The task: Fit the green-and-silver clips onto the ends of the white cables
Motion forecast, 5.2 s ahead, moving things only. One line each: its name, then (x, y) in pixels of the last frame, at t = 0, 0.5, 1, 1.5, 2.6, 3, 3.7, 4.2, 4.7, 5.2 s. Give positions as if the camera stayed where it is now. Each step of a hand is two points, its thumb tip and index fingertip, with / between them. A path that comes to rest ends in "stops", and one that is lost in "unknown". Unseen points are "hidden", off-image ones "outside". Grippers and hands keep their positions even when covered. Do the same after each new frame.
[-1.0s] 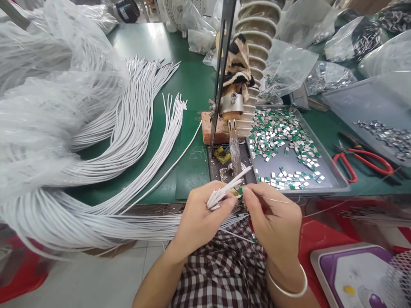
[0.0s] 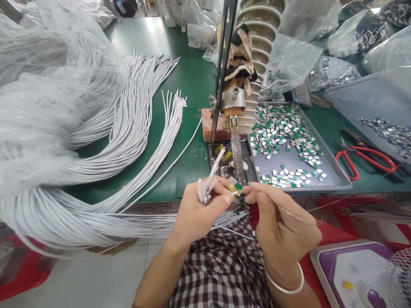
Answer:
bunch of white cables: (205, 189) (204, 207) (202, 219) (209, 221) (213, 200) (209, 196) (214, 202) (204, 188) (206, 196) (197, 232)
thin silver solder wire: (290, 214) (300, 226) (285, 226) (276, 204) (289, 208) (287, 210) (280, 192) (285, 213) (288, 207) (264, 240)
green-and-silver clip: hidden hidden hidden hidden (245, 191) (243, 186) (244, 188) (238, 181) (240, 187) hidden
left hand: (231, 195)/(229, 206) (229, 207)/(230, 204) (234, 215)/(234, 221) (236, 211)/(238, 219) (233, 195)/(238, 205) (229, 189)/(234, 200) (232, 195)/(236, 204) (231, 188)/(231, 199) (234, 198)/(233, 207) (184, 211)/(225, 218)
right hand: (254, 195)/(248, 186) (245, 213)/(251, 218) (240, 219)/(240, 219) (255, 204)/(249, 218) (249, 194)/(246, 191) (256, 191)/(251, 189) (252, 188)/(246, 196) (252, 191)/(250, 188) (253, 193)/(247, 183) (218, 231)/(216, 230)

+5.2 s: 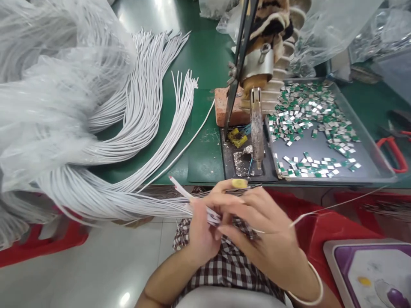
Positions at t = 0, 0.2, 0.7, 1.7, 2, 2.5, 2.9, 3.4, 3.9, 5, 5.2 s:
bunch of white cables: (209, 215) (207, 222) (215, 215) (220, 201) (220, 192) (225, 190) (223, 189) (224, 191) (222, 187) (226, 175) (224, 175)
thin silver solder wire: (283, 229) (262, 243) (307, 230) (319, 183) (353, 199) (317, 197) (311, 196) (307, 196) (305, 193) (315, 199) (315, 200)
green-and-silver clip: hidden hidden hidden hidden hidden (264, 178) (260, 178) (260, 180) (259, 180) (262, 168) (261, 167)
left hand: (197, 194)/(239, 204) (216, 258)/(239, 185) (248, 212)/(250, 217) (246, 195)/(251, 203) (245, 189)/(251, 194) (249, 184)/(256, 195) (249, 182)/(255, 196) (245, 182)/(251, 196) (244, 184)/(248, 198) (245, 171)/(247, 183) (245, 171)/(247, 184)
right hand: (231, 216)/(230, 215) (221, 220)/(219, 221) (251, 212)/(252, 212) (289, 162)/(280, 164) (290, 153)/(284, 155) (264, 182)/(268, 178) (263, 183)/(263, 179) (264, 183)/(262, 182) (265, 182)/(262, 183) (273, 177)/(269, 172) (270, 178)/(268, 173)

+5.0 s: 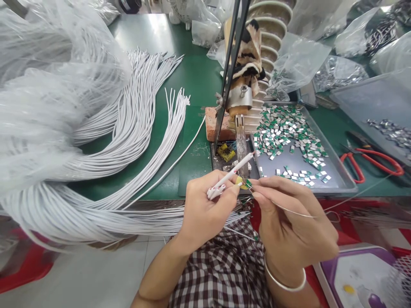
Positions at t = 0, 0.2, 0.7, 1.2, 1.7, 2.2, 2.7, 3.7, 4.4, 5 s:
bunch of white cables: (216, 190) (214, 190) (220, 197) (210, 189) (219, 202) (204, 233) (214, 225) (216, 209) (213, 199) (212, 201)
thin silver solder wire: (292, 212) (292, 213) (286, 203) (288, 211) (289, 206) (259, 252) (298, 238) (331, 210) (292, 201) (290, 207)
left hand: (233, 185)/(235, 197) (233, 186)/(235, 198) (238, 195)/(239, 205) (236, 187)/(237, 199) (239, 198)/(241, 210) (203, 224)/(241, 204) (242, 218)/(245, 222) (240, 208)/(244, 211) (233, 194)/(237, 204) (234, 193)/(239, 201)
right hand: (258, 191)/(254, 187) (255, 192)/(253, 189) (253, 189)/(246, 193) (256, 189)/(254, 186) (255, 195)/(253, 190) (224, 228)/(221, 231) (248, 221)/(244, 221) (264, 169)/(260, 169) (252, 194)/(254, 193) (245, 194)/(248, 197)

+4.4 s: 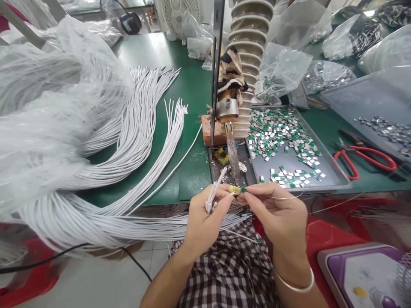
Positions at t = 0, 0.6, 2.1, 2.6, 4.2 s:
bunch of white cables: (211, 201) (209, 202) (205, 200) (209, 199) (184, 226)
thin silver solder wire: (283, 198) (280, 204) (283, 204) (279, 200) (297, 254)
left hand: (229, 195)/(233, 204) (230, 194)/(234, 202) (228, 193)/(232, 201) (232, 196)/(233, 207) (177, 202)/(216, 211)
right hand: (246, 194)/(247, 193) (240, 195)/(242, 197) (253, 196)/(244, 199) (253, 191)/(241, 190) (246, 230)/(247, 229)

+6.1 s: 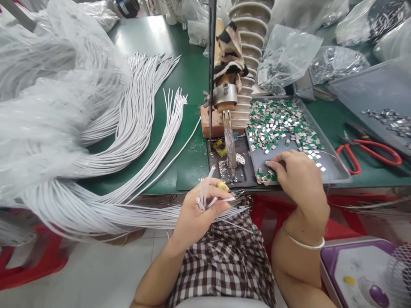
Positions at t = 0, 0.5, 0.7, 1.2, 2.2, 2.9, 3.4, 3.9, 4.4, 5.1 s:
bunch of white cables: (204, 198) (204, 193) (204, 193) (202, 190) (204, 186) (200, 184) (200, 193) (212, 221) (211, 209) (204, 199)
thin silver solder wire: (331, 205) (274, 194) (274, 197) (280, 203) (276, 187) (275, 198) (289, 202) (298, 239) (283, 218) (324, 212)
green-and-silver clip: hidden (236, 181) (236, 182) (236, 180) (233, 175) (229, 173) (246, 196) hidden hidden hidden
left hand: (230, 202)/(231, 202) (226, 184)/(232, 194) (226, 186)/(230, 195) (225, 182)/(230, 193) (228, 184)/(226, 196) (226, 181)/(223, 192) (221, 185)/(229, 200) (232, 217)/(240, 215) (235, 203)/(233, 216) (229, 198)/(231, 200)
right hand: (267, 154)/(273, 167) (238, 188)/(238, 185) (237, 187)/(238, 185) (245, 190)/(241, 186) (249, 180)/(238, 177) (244, 185)/(242, 183) (249, 194)/(252, 193) (240, 217)/(231, 217) (239, 209)/(234, 207) (265, 158)/(265, 164)

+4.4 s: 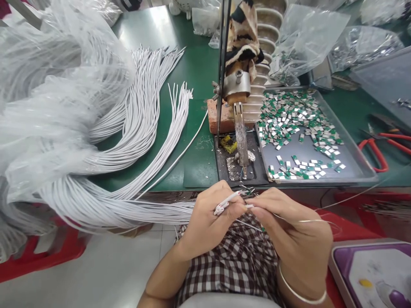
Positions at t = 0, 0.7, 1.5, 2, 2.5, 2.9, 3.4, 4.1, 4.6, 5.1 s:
bunch of white cables: (221, 208) (214, 198) (214, 190) (208, 188) (207, 187) (216, 189) (210, 179) (212, 184) (190, 191) (203, 214)
thin silver solder wire: (302, 221) (347, 215) (293, 195) (296, 202) (297, 201) (290, 192) (291, 201) (301, 191) (323, 210) (274, 261)
green-and-silver clip: hidden hidden (248, 179) (246, 178) (246, 178) (245, 179) (241, 170) (243, 176) (266, 188) hidden
left hand: (247, 203)/(244, 216) (240, 197)/(243, 199) (236, 184)/(241, 194) (234, 180)/(240, 192) (233, 180)/(238, 191) (238, 187)/(240, 197) (237, 180)/(235, 189) (238, 186)/(236, 196) (209, 177)/(221, 186) (207, 203)/(239, 198)
right hand: (251, 208)/(246, 208) (277, 155)/(278, 161) (249, 184)/(251, 179) (261, 183)/(258, 180) (262, 186)/(256, 183) (253, 178)/(248, 185) (257, 182)/(253, 178) (265, 181)/(258, 171) (299, 194)/(280, 182) (230, 216)/(230, 214)

